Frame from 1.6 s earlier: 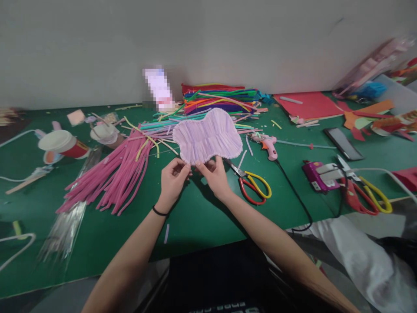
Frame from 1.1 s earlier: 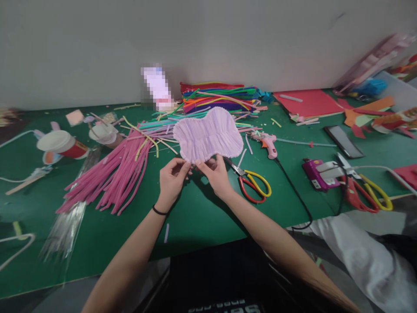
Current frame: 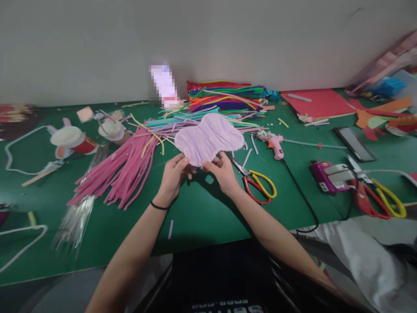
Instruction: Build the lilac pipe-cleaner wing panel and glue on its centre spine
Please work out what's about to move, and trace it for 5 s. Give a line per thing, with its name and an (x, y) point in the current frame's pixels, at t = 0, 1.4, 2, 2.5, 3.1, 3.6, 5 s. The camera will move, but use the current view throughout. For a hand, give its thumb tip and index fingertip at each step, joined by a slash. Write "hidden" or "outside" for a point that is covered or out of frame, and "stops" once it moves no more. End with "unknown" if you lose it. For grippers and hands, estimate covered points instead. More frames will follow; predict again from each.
lilac pipe-cleaner wing panel: (208, 141) (202, 133) (223, 122) (206, 133) (188, 146) (179, 146) (171, 149)
scissors with red and yellow handles: (250, 177) (250, 177) (250, 177) (250, 177) (250, 177) (247, 176) (210, 200)
left hand: (193, 160)/(193, 162) (179, 156)/(187, 158) (191, 159)/(195, 159) (188, 158)/(186, 163) (172, 149)/(186, 144) (160, 148)/(174, 139) (147, 147)/(156, 132)
right hand: (201, 162)/(207, 156) (210, 154)/(209, 158) (228, 143)/(225, 146) (220, 147)/(215, 150) (210, 160)/(207, 153) (258, 188)/(259, 179) (203, 212)/(214, 197)

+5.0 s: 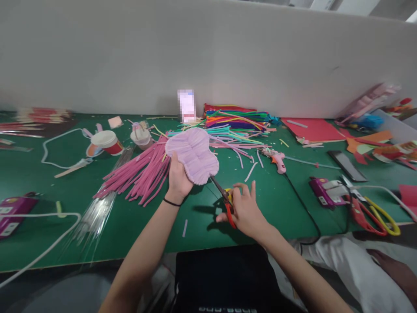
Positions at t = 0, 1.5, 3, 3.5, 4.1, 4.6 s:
lilac pipe-cleaner wing panel: (194, 155) (198, 161) (233, 171) (218, 159) stops
scissors with red and yellow handles: (227, 198) (216, 194) (249, 193) (239, 194) (238, 190) (237, 189)
left hand: (176, 151)/(184, 140) (184, 160)/(190, 151) (229, 186)/(223, 173) (216, 174)/(216, 171) (216, 173)/(213, 167) (215, 174)/(212, 167)
right hand: (217, 212)/(227, 199) (207, 203)/(218, 196) (241, 196)/(253, 200) (233, 200)/(242, 195) (231, 197)/(242, 192) (231, 197)/(241, 194)

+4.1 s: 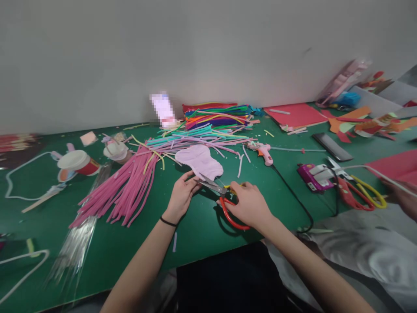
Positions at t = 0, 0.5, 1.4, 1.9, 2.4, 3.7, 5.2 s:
scissors with red and yellow handles: (224, 193) (223, 193) (224, 193) (226, 192) (229, 190) (229, 189) (231, 200)
right hand: (219, 201)/(230, 194) (218, 202)/(230, 196) (222, 198)/(234, 197) (228, 195)/(236, 195) (230, 198)/(240, 192) (233, 193)/(238, 190) (231, 207)/(239, 204)

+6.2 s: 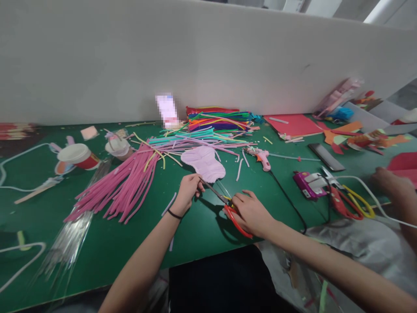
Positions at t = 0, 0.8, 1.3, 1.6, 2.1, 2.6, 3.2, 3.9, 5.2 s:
scissors with red and yellow handles: (228, 203) (224, 205) (222, 206) (231, 197) (227, 179) (223, 180) (226, 174) (220, 187) (215, 181)
left hand: (202, 179)/(204, 183) (201, 179)/(201, 186) (201, 177)/(200, 183) (197, 176)/(197, 182) (218, 185)/(216, 196) (216, 182)/(214, 198) (214, 179)/(213, 197) (217, 182)/(218, 187) (211, 177)/(207, 192)
right hand: (225, 210)/(232, 209) (222, 212)/(229, 211) (220, 216)/(227, 218) (230, 209)/(231, 213) (224, 181)/(221, 187) (223, 181)/(219, 193) (230, 174)/(226, 187) (224, 185)/(225, 194) (215, 169)/(219, 181)

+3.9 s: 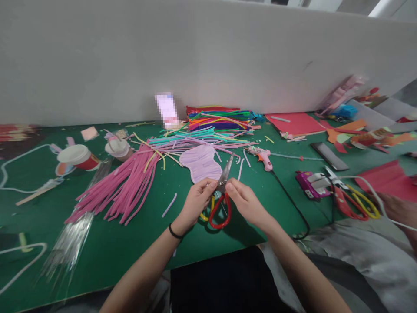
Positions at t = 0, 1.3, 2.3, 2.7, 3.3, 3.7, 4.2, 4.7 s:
scissors with red and yellow handles: (221, 188) (215, 182) (225, 175) (234, 164) (227, 160) (222, 163) (215, 187) (220, 185)
left hand: (217, 183)/(218, 188) (211, 178)/(208, 193) (210, 180)/(212, 196) (219, 186)/(217, 186) (211, 184)/(209, 187) (192, 173)/(193, 178) (207, 185)/(201, 194) (205, 183)/(198, 197)
right hand: (225, 186)/(226, 195) (215, 170)/(220, 181) (230, 163)/(228, 176) (238, 159)/(232, 165) (217, 176)/(219, 165) (217, 180)/(216, 166) (212, 178)/(213, 188) (220, 171)/(225, 185)

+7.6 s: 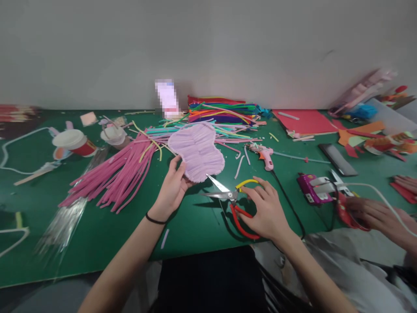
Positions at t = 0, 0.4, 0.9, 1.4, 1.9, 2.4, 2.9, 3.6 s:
lilac pipe-cleaner wing panel: (197, 151) (198, 156) (199, 158) (200, 158) stops
scissors with red and yellow handles: (233, 197) (231, 195) (232, 191) (227, 195) (225, 195) (225, 195) (225, 195) (223, 198)
left hand: (188, 162)/(185, 156) (189, 162)/(189, 157) (203, 178)/(189, 161) (201, 178)/(185, 158) (202, 177)/(189, 161) (201, 178)/(198, 171) stops
right hand: (241, 208)/(240, 190) (239, 206)/(238, 189) (238, 203)/(239, 187) (233, 206)/(234, 191) (232, 205)/(231, 190) (231, 205)/(233, 191) (231, 205)/(232, 191) (228, 209)/(231, 194)

